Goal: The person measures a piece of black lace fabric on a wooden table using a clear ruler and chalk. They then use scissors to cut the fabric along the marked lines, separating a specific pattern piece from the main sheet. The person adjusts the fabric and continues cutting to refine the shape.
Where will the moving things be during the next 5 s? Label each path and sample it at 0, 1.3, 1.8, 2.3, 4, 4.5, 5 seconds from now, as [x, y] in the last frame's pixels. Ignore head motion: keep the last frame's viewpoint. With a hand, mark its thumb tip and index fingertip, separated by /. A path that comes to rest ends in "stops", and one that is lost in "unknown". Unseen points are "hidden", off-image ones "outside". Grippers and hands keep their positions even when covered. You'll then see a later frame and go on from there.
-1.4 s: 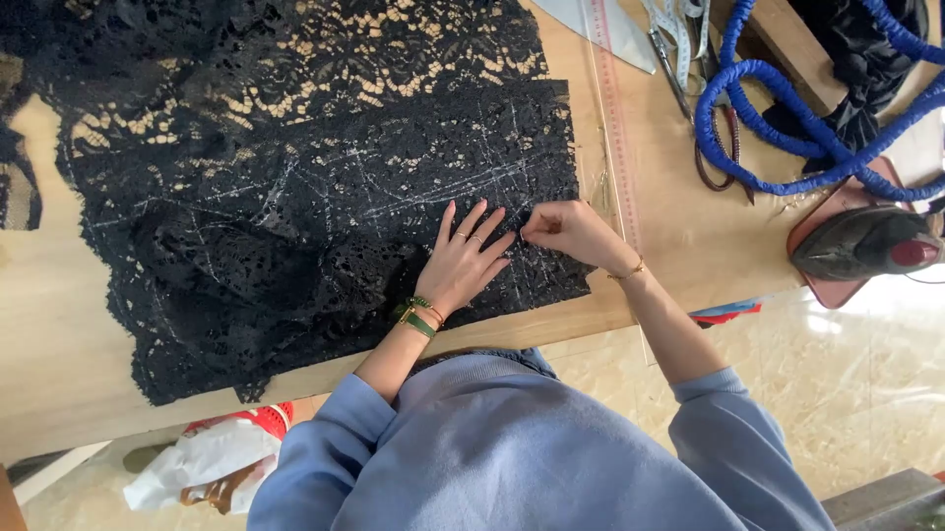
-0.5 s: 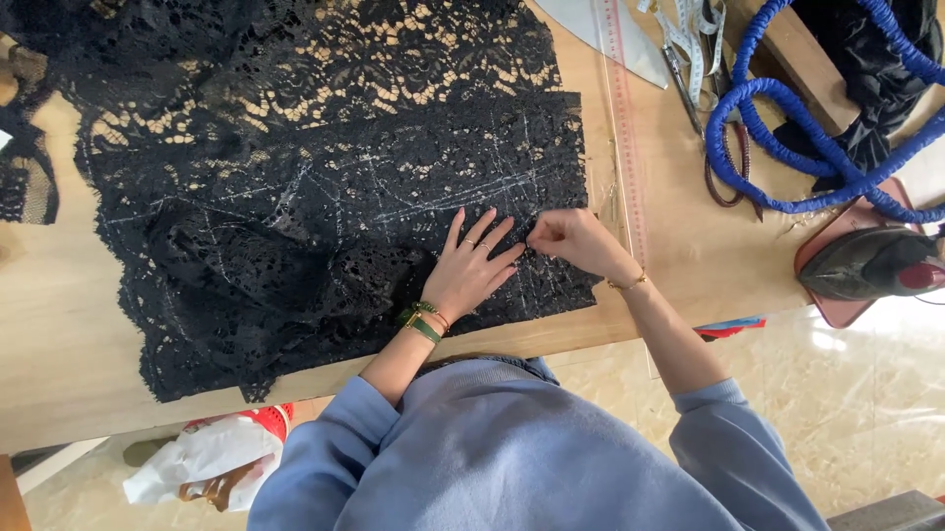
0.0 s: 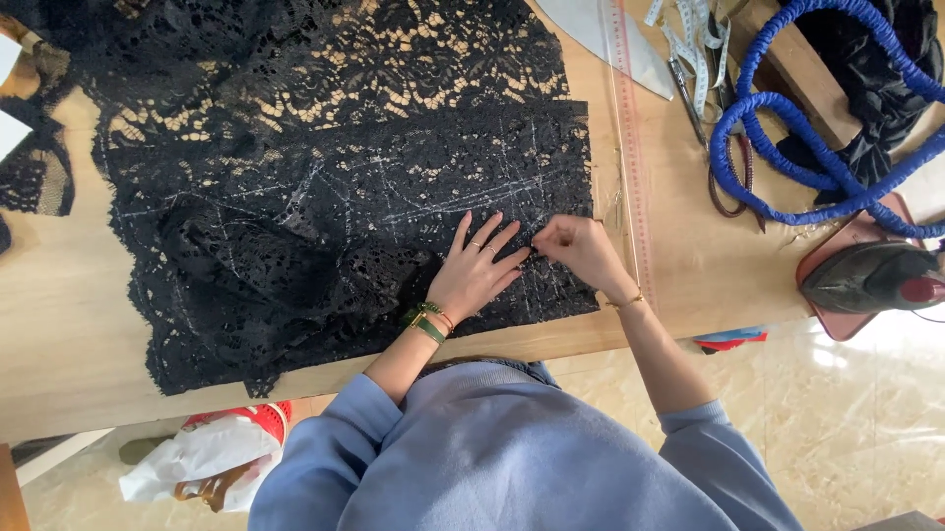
loose crumpled black lace piece: [283, 280] [283, 280] [283, 280] [265, 286] [184, 86] stops
long clear ruler: [633, 165] hidden hidden [627, 158] [623, 152] [649, 187] [638, 242]
left hand: [520, 269]/[527, 250] outside [361, 363]/[329, 313] [429, 313]/[386, 289] unknown

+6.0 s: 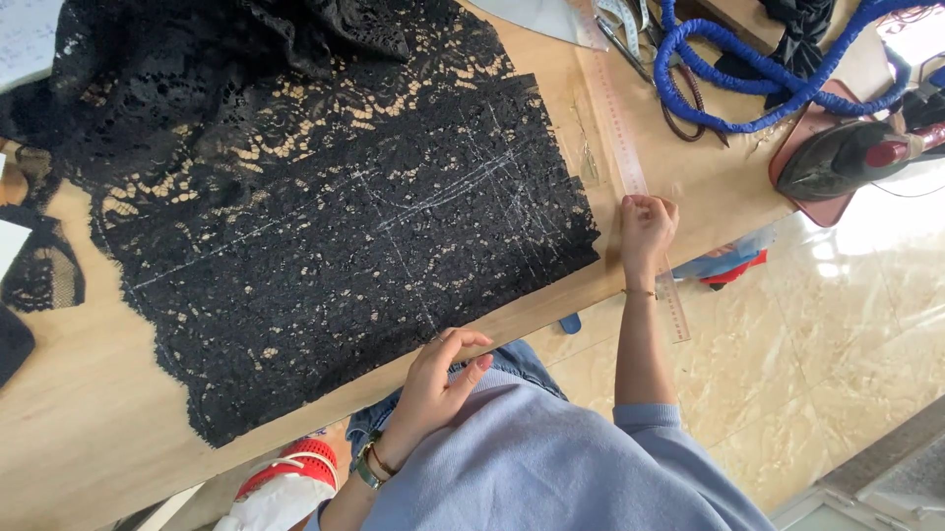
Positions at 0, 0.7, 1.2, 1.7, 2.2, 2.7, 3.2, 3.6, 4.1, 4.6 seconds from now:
loose crumpled black lace piece: [236, 74] [236, 74] [236, 74] [236, 74] [236, 74] [236, 74] [236, 74] [236, 74] [236, 74] [197, 66]
left hand: [486, 361]/[490, 345] [492, 362]/[492, 343] [491, 367]/[492, 345] [482, 378]/[483, 356] [473, 391]/[476, 368] [462, 396]/[464, 375] [453, 402]/[450, 382] [445, 398]/[443, 377] [376, 335]/[379, 319] [272, 145]/[245, 127]

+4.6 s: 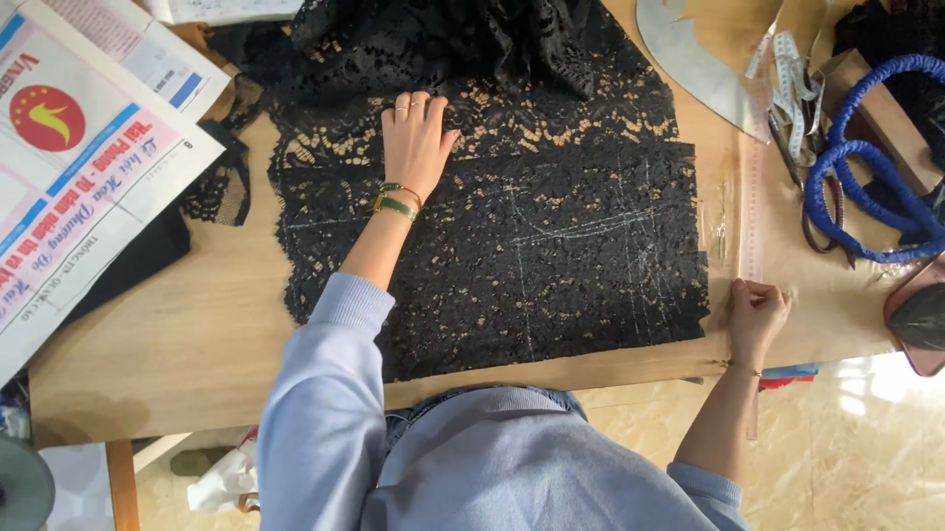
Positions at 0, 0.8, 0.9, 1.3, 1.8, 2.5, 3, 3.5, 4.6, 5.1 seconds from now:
loose crumpled black lace piece: [458, 52] [467, 51] [467, 51] [452, 49] [452, 49] [452, 49] [452, 49] [452, 49] [462, 41] [416, 87]
long clear ruler: [753, 229] [756, 227] [757, 227] [754, 229] [763, 220] [740, 166] [501, 210] [530, 215] [410, 305] [387, 301]
small white tailor's chalk: hidden hidden hidden hidden hidden hidden hidden hidden [573, 98] [540, 240]
left hand: [454, 131]/[441, 109] [462, 112]/[455, 118] [462, 111]/[455, 117] [484, 176]/[468, 134] [471, 223]/[445, 175] [471, 223]/[435, 179] [504, 257]/[480, 225] [573, 269]/[578, 254] [405, 304]/[430, 289] [399, 307]/[427, 287]
right hand: [740, 281]/[742, 287] [743, 278]/[746, 286] [743, 278]/[746, 286] [744, 279]/[748, 289] [758, 285]/[756, 290] [756, 270]/[757, 271] [559, 299]/[562, 292] [592, 323]/[594, 316] [578, 98]/[576, 95] [544, 234]/[547, 239]

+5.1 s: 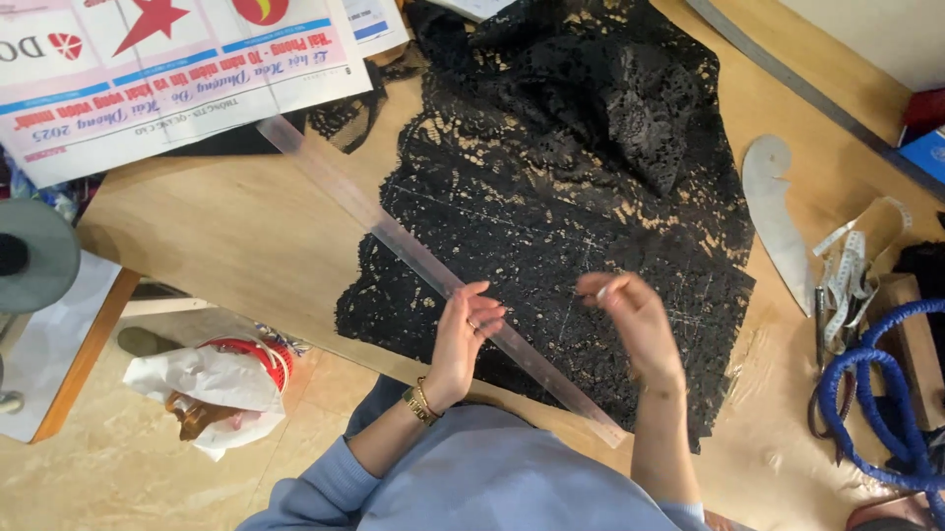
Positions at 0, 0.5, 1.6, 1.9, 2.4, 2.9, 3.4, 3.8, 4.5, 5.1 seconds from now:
long clear ruler: [443, 280] [196, 337] [541, 392] [534, 399] [535, 398] [532, 397] [542, 376] [517, 258] [265, 270] [340, 352]
small white tailor's chalk: [601, 294] [529, 352] hidden hidden hidden hidden hidden [528, 379] [500, 347] [498, 341]
left hand: [452, 290]/[481, 285] [71, 318]/[145, 286] [529, 317]/[542, 286] [571, 302]/[586, 265] [572, 297]/[590, 262] [575, 297]/[591, 261] [572, 284]/[576, 230] [507, 283]/[527, 307] [251, 338]/[253, 332] [341, 373]/[332, 348]
right hand: [607, 290]/[607, 296] [537, 347]/[530, 345] [521, 456]/[514, 456] [516, 457]/[513, 455] [520, 439]/[519, 436] [522, 438]/[521, 436] [523, 442]/[523, 438] [539, 376]/[532, 377] [500, 352]/[497, 335] [498, 342]/[490, 332]

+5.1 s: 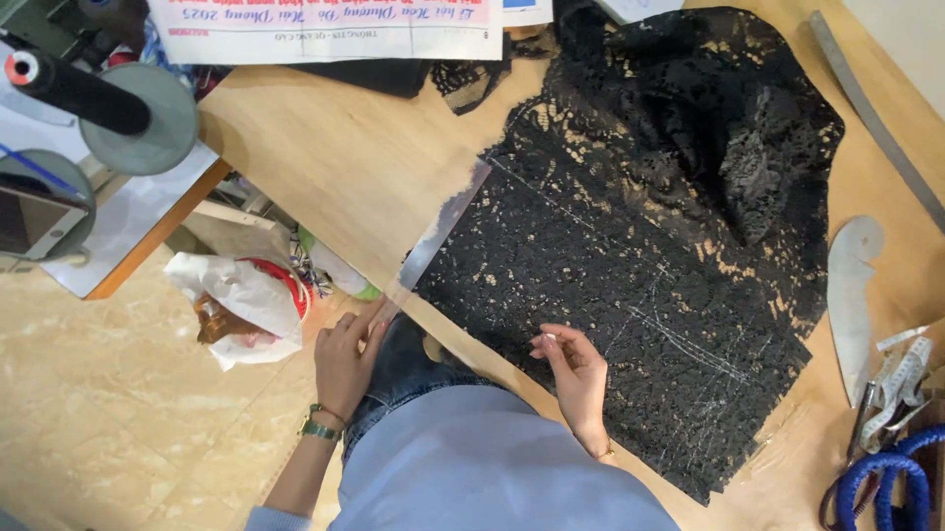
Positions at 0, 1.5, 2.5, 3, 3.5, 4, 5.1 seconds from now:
long clear ruler: [391, 302] [363, 331] [499, 356] [759, 448] [808, 452] [810, 443] [800, 452]
small white tailor's chalk: [548, 338] [541, 335] hidden hidden hidden hidden [791, 492]
left hand: [387, 323]/[385, 296] [388, 313]/[386, 287] [525, 384]/[548, 368] [632, 420]/[661, 401] [653, 432]/[683, 405] [657, 432]/[689, 405] [668, 434]/[697, 403]
right hand: [547, 339]/[542, 327] [541, 340]/[543, 326] [538, 404]/[550, 406] [722, 528]/outside [769, 522]/[767, 524] [775, 500]/[774, 502] [805, 503]/[820, 502]

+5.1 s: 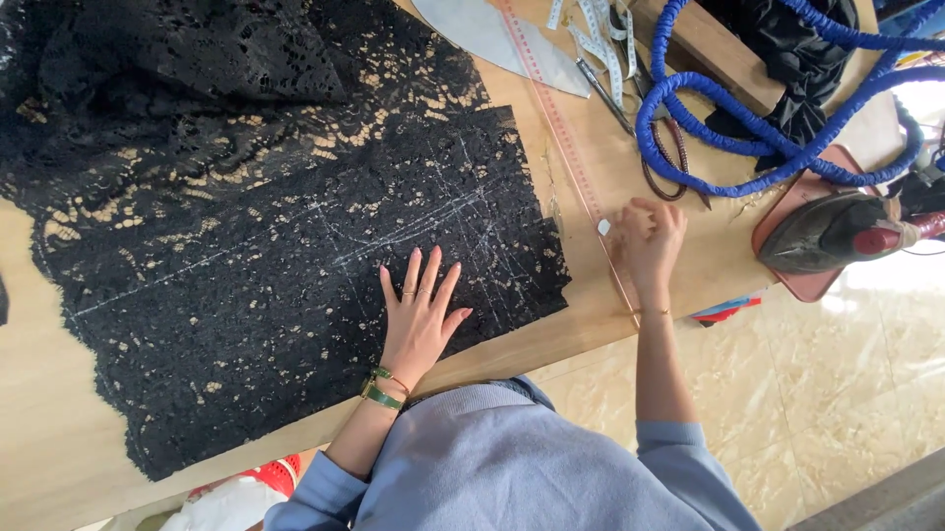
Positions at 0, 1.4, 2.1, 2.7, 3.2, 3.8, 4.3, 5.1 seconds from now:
large tailor's scissors: [659, 136] [660, 145] [673, 225] [600, 419] [581, 443] [554, 409] [548, 396] [544, 386]
left hand: [472, 309]/[461, 264] [476, 326]/[469, 282] [500, 370]/[501, 332] [497, 399]/[509, 379] [482, 348]/[497, 330] [487, 335]/[504, 321] stops
right hand: [629, 215]/[635, 202] [677, 187]/[707, 141] [698, 301]/[724, 278] [633, 462]/[590, 438] [613, 473]/[568, 475] [568, 438]/[545, 399] [559, 424]/[543, 385] [551, 409]/[532, 401]

